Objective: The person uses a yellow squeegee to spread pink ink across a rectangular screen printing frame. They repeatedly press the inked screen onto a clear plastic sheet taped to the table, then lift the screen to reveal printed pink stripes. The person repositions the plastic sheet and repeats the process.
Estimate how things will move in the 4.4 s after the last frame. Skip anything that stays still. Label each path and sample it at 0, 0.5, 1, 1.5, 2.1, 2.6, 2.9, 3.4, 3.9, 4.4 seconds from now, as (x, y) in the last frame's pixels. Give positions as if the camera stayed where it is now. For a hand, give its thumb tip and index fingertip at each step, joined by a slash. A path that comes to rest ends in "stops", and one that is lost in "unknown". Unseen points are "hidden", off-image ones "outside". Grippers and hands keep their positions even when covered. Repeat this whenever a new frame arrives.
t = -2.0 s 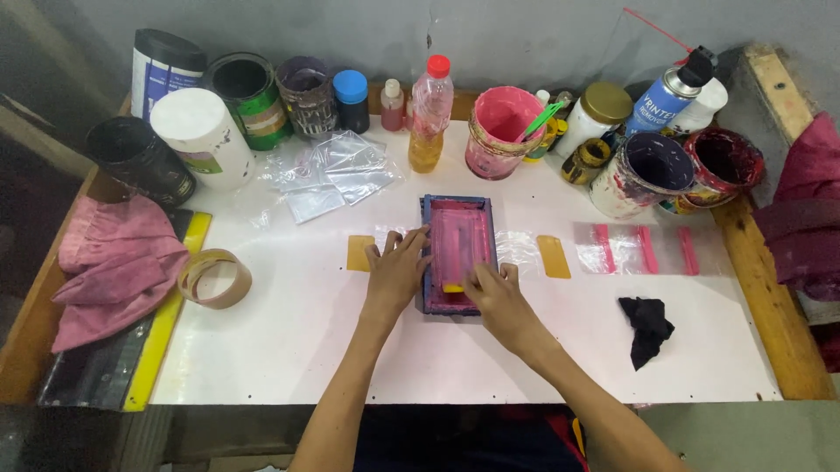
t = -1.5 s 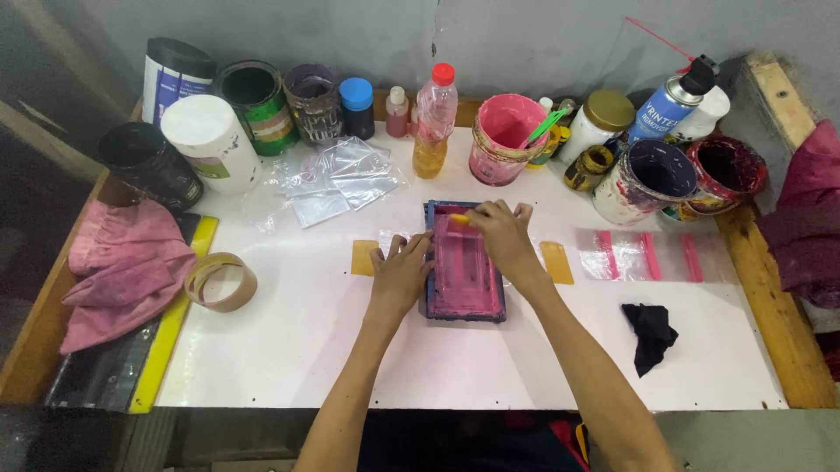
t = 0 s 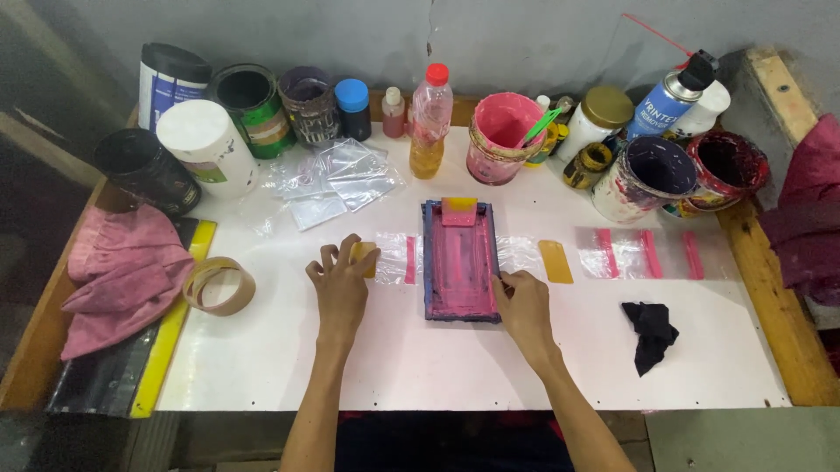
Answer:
small yellow squeegee: (458, 211) (458, 211) (458, 211) (465, 208) (512, 208) (533, 216) (518, 215) (505, 215) stops
pink-inked screen printing frame: (461, 261) (462, 261) (463, 260) (467, 256) (512, 258) (534, 265) (520, 265) (508, 264) stops
left hand: (352, 271)/(376, 258) (354, 268)/(376, 257) (354, 268)/(377, 259) (353, 267)/(376, 259) (353, 267)/(375, 257) (354, 266)/(372, 246) (437, 299)/(454, 277) (470, 329)/(477, 285) stops
right hand: (494, 279)/(499, 277) (495, 279)/(496, 277) (497, 278)/(499, 276) (500, 277)/(503, 275) (544, 281)/(546, 280) (570, 289)/(572, 285) (556, 286)/(557, 283) (545, 284)/(546, 278) stops

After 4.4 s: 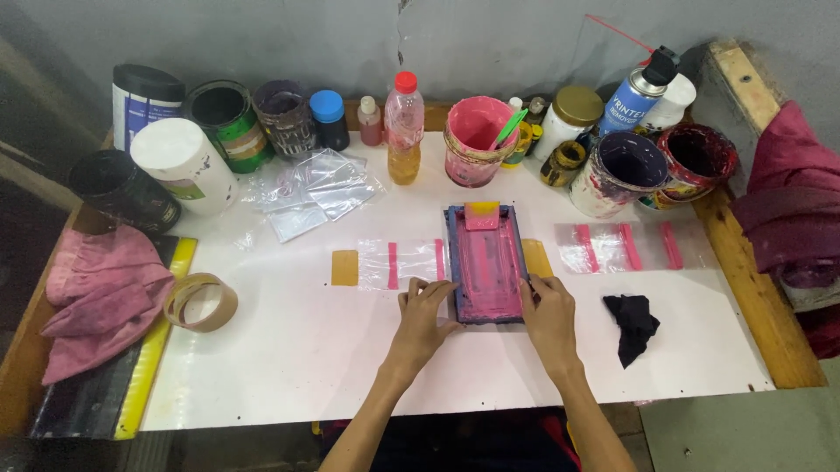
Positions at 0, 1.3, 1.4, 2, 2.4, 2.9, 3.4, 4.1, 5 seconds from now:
small yellow squeegee: (482, 215) (482, 215) (482, 215) (482, 215) (482, 215) (486, 214) (486, 223) (487, 234) (485, 222)
left hand: (455, 328)/(458, 289) (457, 329)/(460, 289) (457, 329)/(460, 289) (463, 330)/(461, 287) (461, 274)/(461, 252) (459, 275)/(459, 249) (462, 277)/(459, 255) stops
right hand: (521, 281)/(528, 278) (525, 284)/(531, 278) (526, 284)/(532, 278) (524, 282)/(530, 276) (511, 224)/(506, 212) (495, 212)/(482, 203) (499, 221)/(489, 223) (494, 235)/(487, 233) (492, 221)/(486, 220)

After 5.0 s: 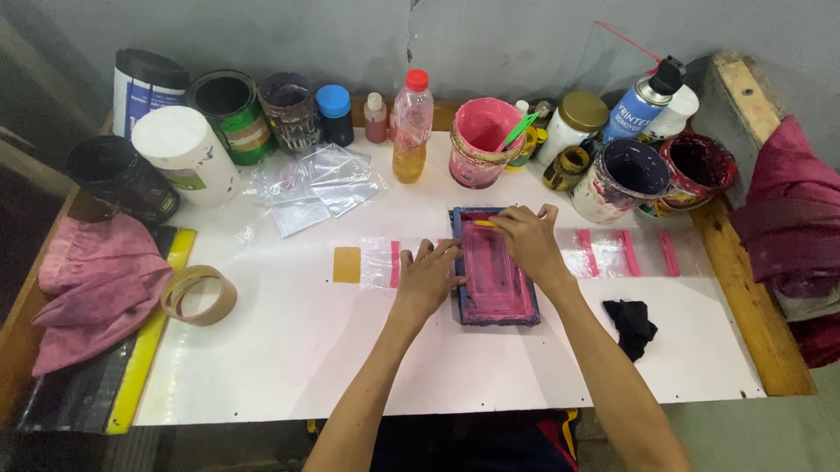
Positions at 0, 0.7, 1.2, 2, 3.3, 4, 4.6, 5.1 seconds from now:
small yellow squeegee: (490, 226) (482, 222) (480, 228) (491, 277) (483, 247) (492, 301) (497, 227) (499, 229)
left hand: (463, 280)/(461, 260) (462, 281)/(460, 261) (463, 281)/(460, 262) (464, 280)/(458, 263) (446, 271)/(460, 261) (434, 274)/(458, 264) (456, 272)/(462, 260) (456, 271)/(462, 260)
right hand: (496, 224)/(490, 223) (490, 221)/(483, 221) (501, 223)/(482, 224) (514, 282)/(495, 276) (501, 246)/(483, 241) (511, 292)/(491, 297) (513, 227)/(498, 223) (514, 227)/(499, 227)

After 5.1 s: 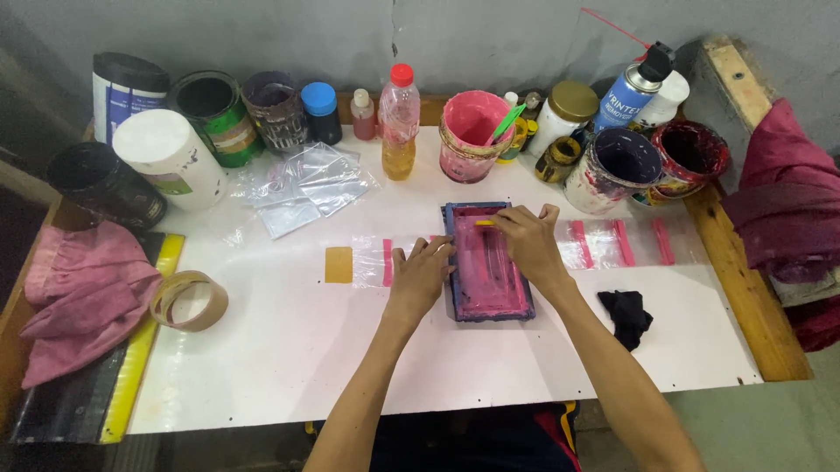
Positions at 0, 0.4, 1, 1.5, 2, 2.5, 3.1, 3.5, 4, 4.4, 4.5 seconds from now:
small yellow squeegee: (490, 224) (488, 227) (477, 222) (484, 265) (490, 259) (475, 217) (482, 265) (488, 289) (483, 216) stops
right hand: (505, 221)/(490, 221) (503, 225)/(487, 223) (492, 219)/(480, 222) (503, 266)/(487, 265) (513, 259)/(492, 254) (490, 213)/(478, 214) (503, 264)/(482, 259) (514, 287)/(490, 287) (504, 215)/(488, 213) (494, 210)/(483, 198) (496, 208)/(484, 193)

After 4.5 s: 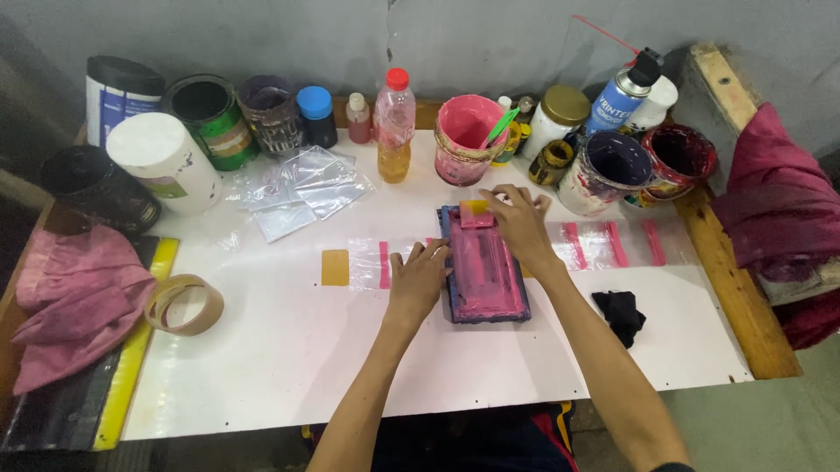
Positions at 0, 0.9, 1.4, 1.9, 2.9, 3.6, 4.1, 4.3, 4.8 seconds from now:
small yellow squeegee: (476, 212) (480, 213) (480, 213) (483, 211) (532, 207) (306, 237) (263, 242) stops
pink-inked screen printing frame: (484, 264) (483, 264) (485, 263) (487, 261) (519, 256) (302, 291) (254, 298) stops
left hand: (446, 272)/(450, 259) (356, 278)/(364, 262) (352, 273)/(361, 261) (351, 272)/(361, 263) (387, 267)/(400, 244) (257, 282)/(265, 285) (217, 293)/(209, 286) (219, 289)/(207, 284) (274, 279)/(263, 263)
right hand: (491, 209)/(479, 195) (516, 282)/(518, 277) (516, 283)/(517, 280) (520, 280)/(523, 276) (549, 290)/(551, 283) (342, 313)/(345, 316) (289, 319)/(296, 326) (288, 320)/(297, 329) (343, 315)/(341, 309)

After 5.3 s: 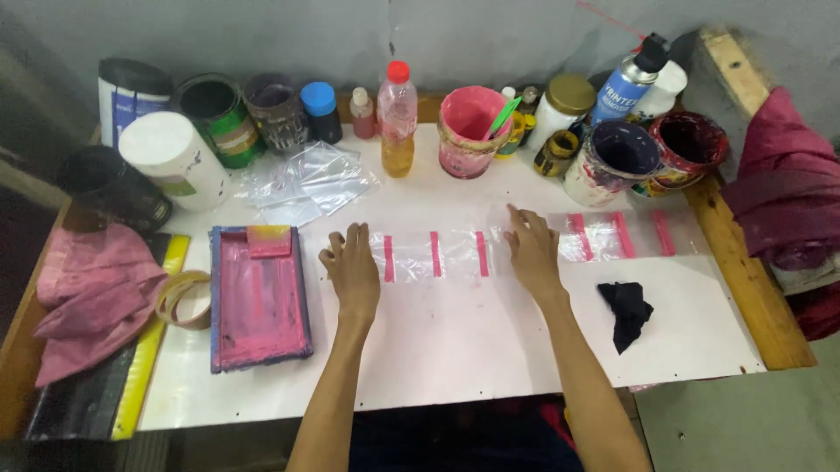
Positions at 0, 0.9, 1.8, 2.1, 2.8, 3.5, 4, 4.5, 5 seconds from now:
clear plastic sheet with pink stripes: (437, 254) (440, 253) (581, 244) (631, 230) (631, 231) (627, 229) (626, 229) (628, 228) (640, 234)
left hand: (358, 259)/(365, 232) (368, 244)/(359, 230) (506, 248)/(510, 233) (564, 234)/(566, 218) (577, 234)/(579, 220) (569, 230)/(569, 217) (567, 232)/(565, 218) (568, 231)/(566, 217) (558, 209)/(552, 205)
right hand: (509, 233)/(508, 210) (515, 240)/(515, 235) (661, 247)/(656, 230) (712, 229)/(701, 216) (702, 227)/(692, 211) (697, 229)/(689, 212) (698, 228)/(692, 207) (695, 218)/(693, 201) (684, 234)/(684, 218)

